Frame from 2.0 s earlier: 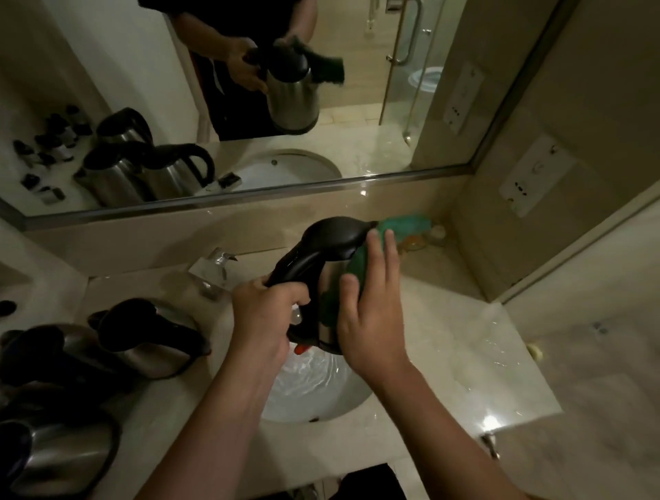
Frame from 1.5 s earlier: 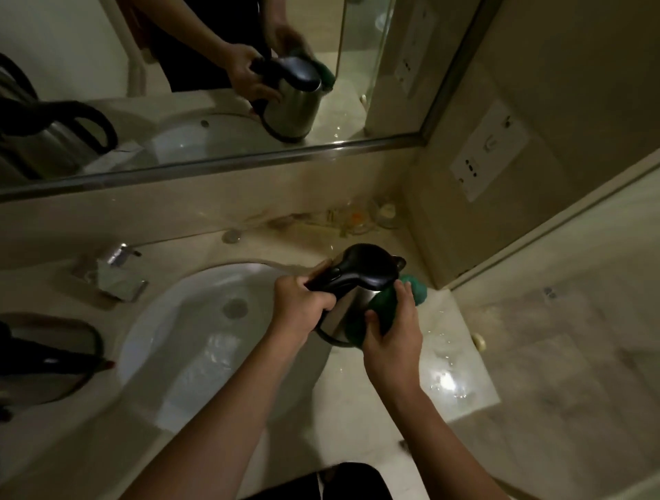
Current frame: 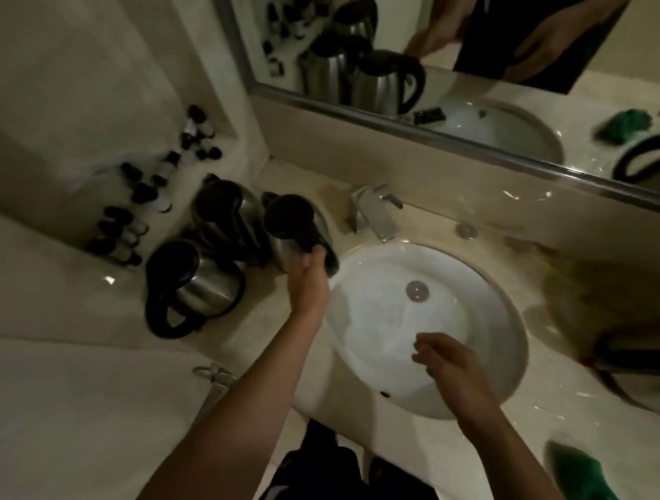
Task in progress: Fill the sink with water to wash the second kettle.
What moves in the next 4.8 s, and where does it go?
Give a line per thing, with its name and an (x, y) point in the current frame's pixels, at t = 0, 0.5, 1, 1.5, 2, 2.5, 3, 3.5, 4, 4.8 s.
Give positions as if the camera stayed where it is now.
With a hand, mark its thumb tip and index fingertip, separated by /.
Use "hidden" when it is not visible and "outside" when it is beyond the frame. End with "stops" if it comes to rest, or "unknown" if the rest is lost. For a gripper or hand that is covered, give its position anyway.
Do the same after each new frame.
steel kettle with black handle: (297, 231) (317, 265) (357, 280) (365, 318) (371, 290) (377, 278) (376, 277) (379, 275) stops
left hand: (323, 246)/(324, 249) (294, 275)/(308, 301) (312, 273)/(313, 308) (346, 333)/(331, 336) (349, 301)/(344, 299) (360, 282)/(347, 261) (359, 280)/(348, 258) (359, 280)/(347, 266) (359, 284)/(351, 265) (359, 284)/(348, 273)
right hand: (420, 351)/(413, 341) (404, 342)/(398, 339) (396, 208)/(388, 205) (396, 190)/(389, 206) (368, 283)/(389, 275) (361, 286)/(406, 260) stops

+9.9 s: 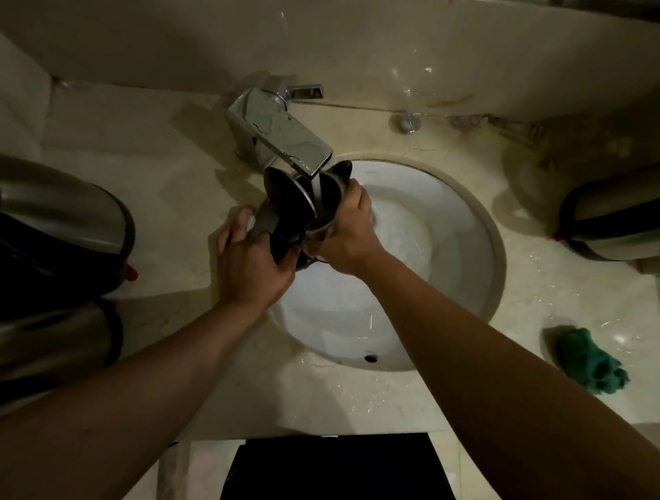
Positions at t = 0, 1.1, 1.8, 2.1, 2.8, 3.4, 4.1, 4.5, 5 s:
steel kettle with black handle: (308, 209) (312, 213) (311, 212) (312, 213) (324, 217) (324, 220) (324, 223) (326, 224) (326, 230)
right hand: (301, 246)/(344, 182) (299, 250)/(345, 185) (302, 248)/(345, 182) (302, 247)/(345, 183) (362, 186)/(361, 180) (330, 99)/(319, 105) (310, 118)/(321, 84) (316, 118)/(323, 86) (331, 131)/(336, 104)

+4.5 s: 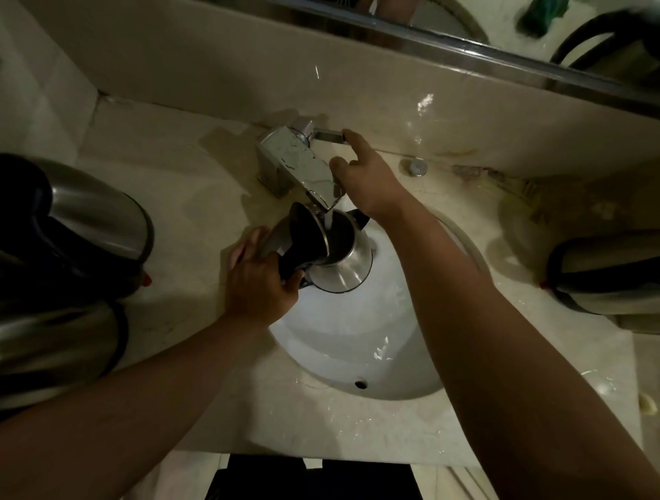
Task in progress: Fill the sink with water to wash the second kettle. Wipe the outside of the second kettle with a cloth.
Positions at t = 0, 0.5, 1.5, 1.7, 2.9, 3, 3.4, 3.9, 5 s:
steel kettle with black handle: (332, 252) (332, 257) (368, 297) (395, 312) (553, 380) (546, 378) (583, 391) (579, 368) (611, 444)
green cloth: hidden hidden (564, 401) (567, 403) outside outside outside outside hidden
left hand: (295, 274)/(275, 274) (297, 275)/(283, 265) (369, 304)/(353, 313) (390, 320)/(373, 323) (566, 412)/(521, 399) (571, 413)/(527, 418) (605, 418)/(566, 461) outside/(594, 452) (554, 464)/outside
right hand: (336, 158)/(344, 131) (349, 173)/(355, 148) (549, 412)/(547, 390) (529, 373)/(532, 362) (570, 401)/(611, 322) (634, 320)/(594, 236) outside/(622, 231) (630, 284)/(586, 232) (642, 420)/(530, 347)

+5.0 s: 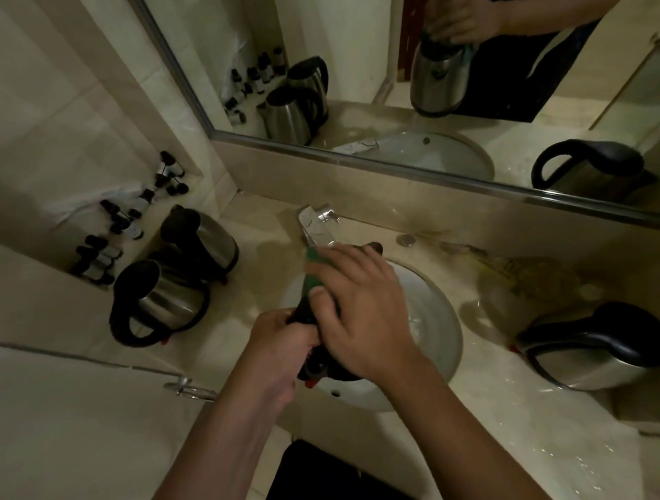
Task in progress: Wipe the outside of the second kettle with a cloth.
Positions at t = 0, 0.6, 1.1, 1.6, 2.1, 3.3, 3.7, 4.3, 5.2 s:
steel kettle with black handle: (332, 311) (323, 296) (324, 278) (316, 280) (316, 278) (330, 279) (323, 254) (355, 191) (343, 231)
green cloth: (313, 270) (321, 260) (381, 256) (370, 270) (368, 275) (334, 207) (380, 251) (344, 298) hidden
left hand: (327, 336)/(323, 339) (321, 314)/(326, 316) (290, 284)/(286, 296) (290, 279)/(285, 290) (290, 291)/(291, 296) (309, 265)/(311, 264) (294, 246)/(290, 264) (287, 175)/(281, 184) (288, 230)/(274, 235)
right hand: (321, 283)/(309, 267) (328, 279)/(323, 245) (359, 195)/(336, 231) (363, 282)/(371, 247) (369, 271)/(367, 236) (351, 187)/(335, 176) (384, 255)/(391, 213) (375, 240)/(345, 231) unknown

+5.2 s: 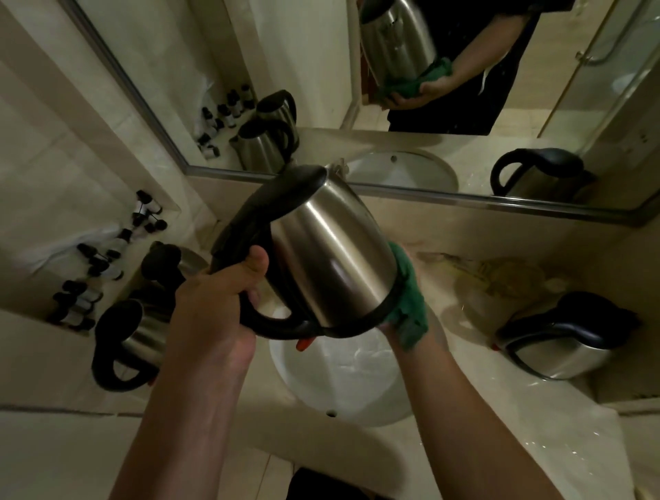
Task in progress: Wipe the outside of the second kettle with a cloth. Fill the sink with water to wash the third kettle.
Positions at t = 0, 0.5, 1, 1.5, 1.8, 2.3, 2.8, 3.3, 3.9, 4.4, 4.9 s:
steel kettle with black handle: (318, 253) (331, 254) (343, 256) (393, 311) (441, 323) (464, 318) (478, 319) stops
steel kettle with black handle: (132, 342) (132, 342) (132, 342) (132, 342) (132, 342) (132, 342) (132, 342) (132, 342) (69, 340) (127, 327) (240, 288)
green cloth: hidden hidden (397, 340) (435, 281) (479, 353) (513, 430) (494, 436) (494, 436) (494, 436) (494, 436) hidden

